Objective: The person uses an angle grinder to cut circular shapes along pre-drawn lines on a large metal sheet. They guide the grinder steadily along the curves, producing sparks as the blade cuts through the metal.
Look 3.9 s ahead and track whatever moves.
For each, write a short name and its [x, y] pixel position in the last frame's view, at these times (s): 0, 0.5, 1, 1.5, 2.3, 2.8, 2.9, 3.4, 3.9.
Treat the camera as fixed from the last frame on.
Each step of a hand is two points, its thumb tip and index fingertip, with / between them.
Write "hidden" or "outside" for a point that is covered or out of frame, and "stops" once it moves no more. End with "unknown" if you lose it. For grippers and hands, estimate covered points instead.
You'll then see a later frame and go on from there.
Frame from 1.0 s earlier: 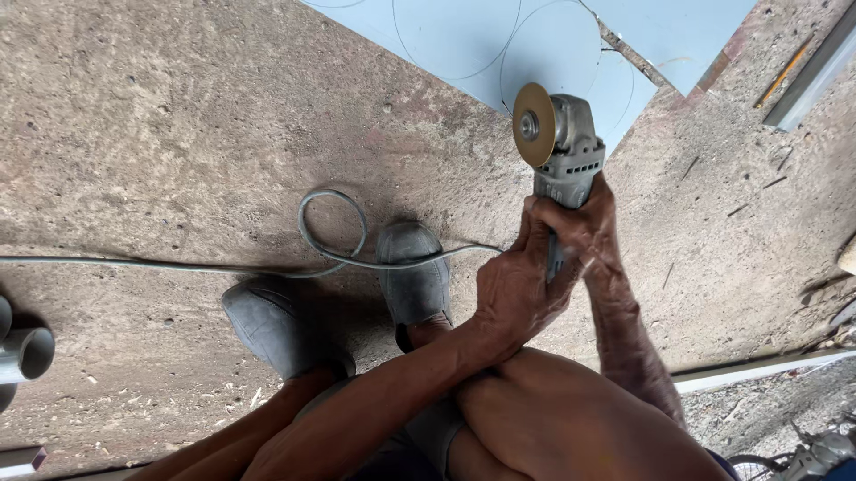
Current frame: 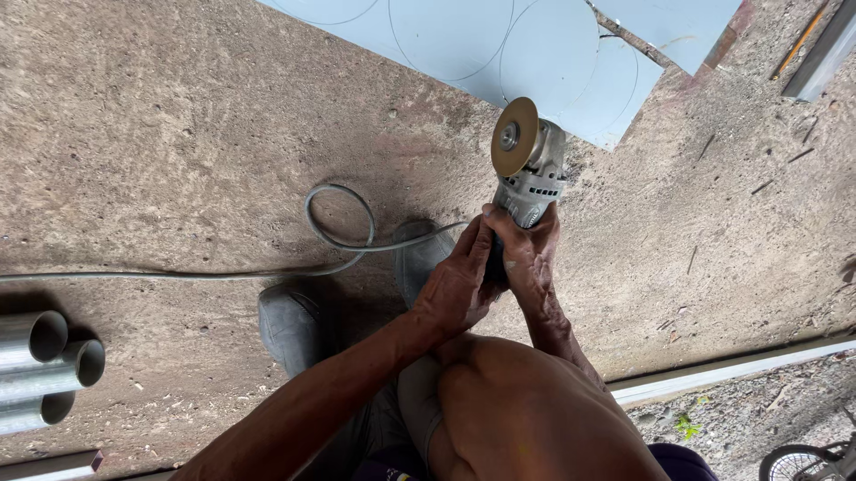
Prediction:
grey angle grinder with gold disc: [527, 176] [525, 174] [528, 171] [523, 175] [521, 175] [569, 180] [571, 189] [564, 198] [532, 180]
left hand: [497, 284]/[482, 209] [494, 277]/[481, 202] [490, 274]/[479, 208] [487, 265]/[484, 219] [494, 279]/[481, 214] [548, 281]/[531, 213] [547, 281]/[530, 218] [529, 246]/[516, 200] [526, 282]/[494, 197]
right hand: [489, 211]/[513, 191] [487, 205]/[512, 183] [491, 195]/[518, 177] [489, 205]/[512, 186] [488, 204]/[513, 183] [534, 214]/[551, 189] [532, 216]/[557, 186] [530, 229]/[537, 212] [501, 209]/[517, 186]

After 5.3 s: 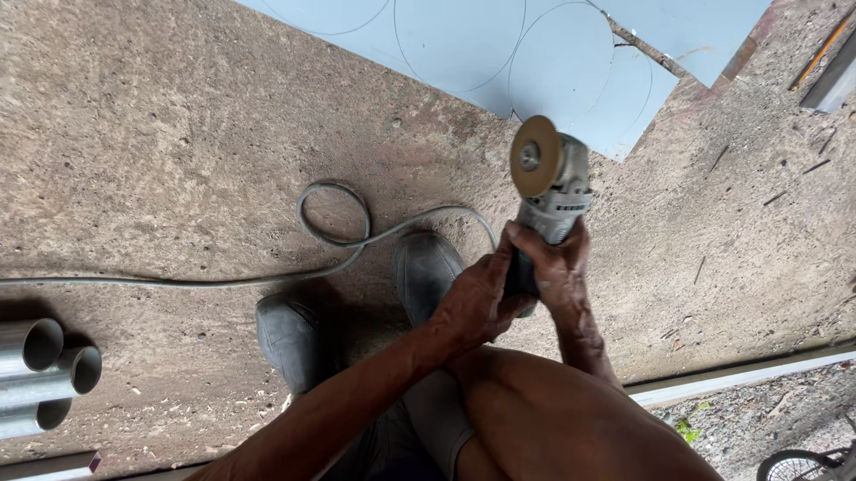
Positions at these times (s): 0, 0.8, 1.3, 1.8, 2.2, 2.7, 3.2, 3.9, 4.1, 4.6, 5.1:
grey angle grinder with gold disc: [550, 200] [606, 153] [600, 157] [597, 151] [592, 156] [586, 159] [585, 153] [582, 157] [582, 152] [577, 158] [575, 155]
left hand: [529, 302]/[500, 220] [643, 266]/[599, 179] [644, 272]/[597, 192] [641, 271]/[593, 191] [633, 274]/[581, 202] [628, 276]/[570, 205] [629, 273]/[579, 194] [624, 275]/[572, 196] [621, 275]/[566, 199] [619, 278]/[557, 203] [620, 278]/[563, 198]
right hand: [514, 229]/[537, 205] [587, 192]/[608, 116] [585, 194]/[605, 125] [580, 194]/[605, 120] [574, 197]/[597, 129] [564, 200]/[582, 141] [561, 194]/[577, 135] [556, 199]/[576, 138] [556, 194]/[572, 144] [553, 198]/[567, 153] [547, 197]/[567, 144]

